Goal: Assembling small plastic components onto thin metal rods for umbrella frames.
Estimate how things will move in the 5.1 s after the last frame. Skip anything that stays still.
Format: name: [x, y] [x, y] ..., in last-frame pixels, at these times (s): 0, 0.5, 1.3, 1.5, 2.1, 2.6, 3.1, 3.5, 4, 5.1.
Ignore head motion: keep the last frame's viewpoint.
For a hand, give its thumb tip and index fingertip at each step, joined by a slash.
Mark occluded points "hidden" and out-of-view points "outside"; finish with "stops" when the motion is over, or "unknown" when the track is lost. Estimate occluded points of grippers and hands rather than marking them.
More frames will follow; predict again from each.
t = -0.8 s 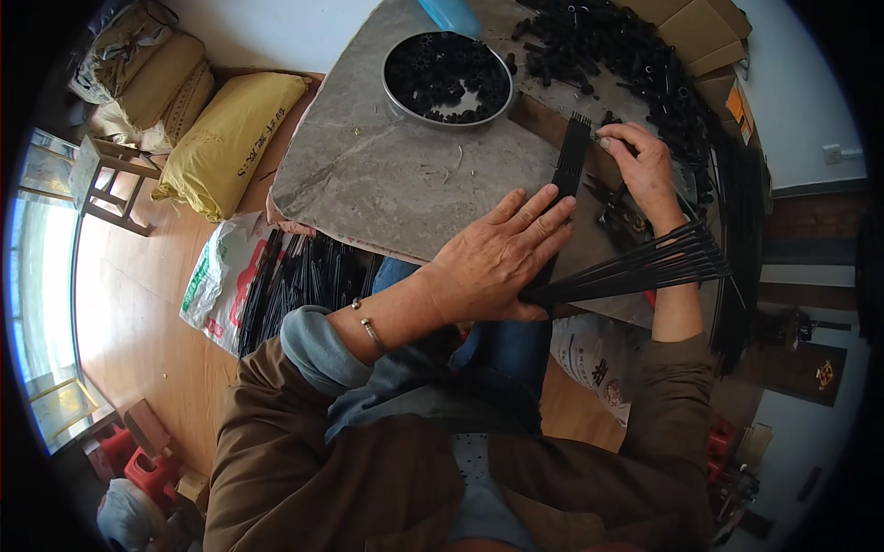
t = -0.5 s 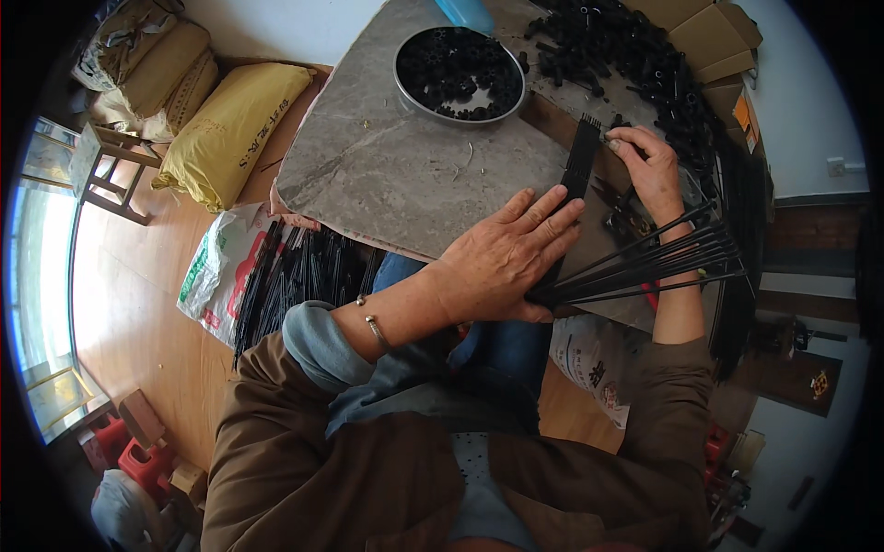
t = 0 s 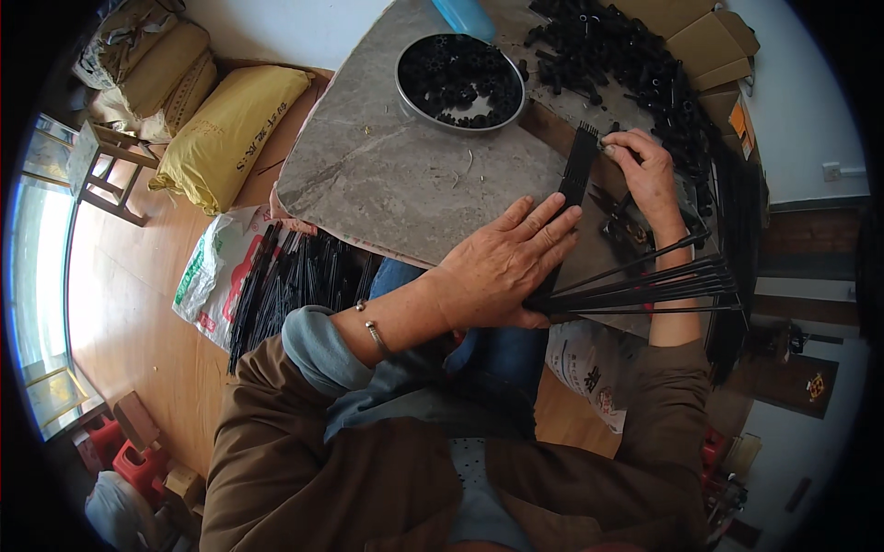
right hand: [612, 147]/[608, 140] [611, 149]/[608, 141] [607, 142]/[605, 136] [605, 139]/[602, 133] [611, 137]/[608, 126] [616, 150]/[614, 142] [607, 138]/[606, 131] [671, 185]/[672, 179] [673, 163]/[670, 157] [625, 156]/[623, 148]

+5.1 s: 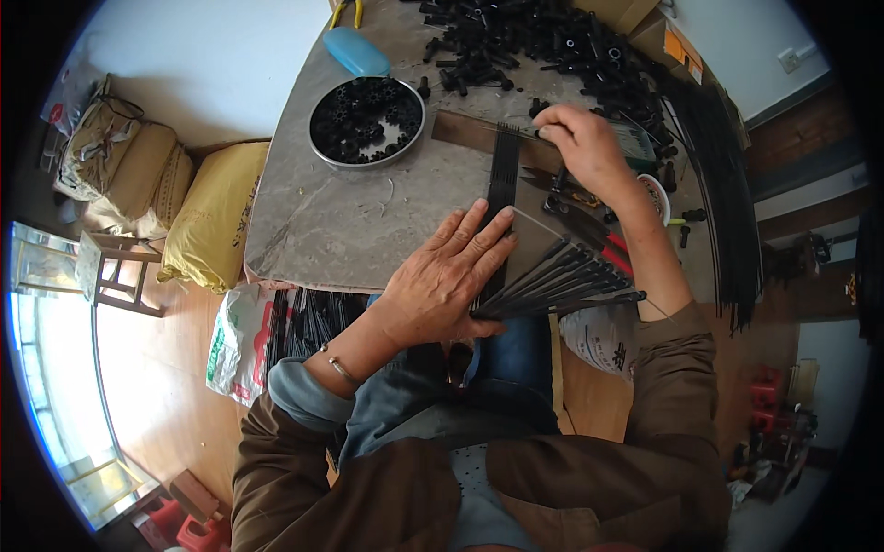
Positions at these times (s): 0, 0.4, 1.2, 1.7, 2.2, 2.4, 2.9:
right hand: [550, 128]/[547, 121] [551, 132]/[549, 129] [551, 130]/[548, 126] [541, 126]/[538, 125] [532, 124]/[529, 119] [531, 121]/[526, 104] [540, 128]/[538, 123]

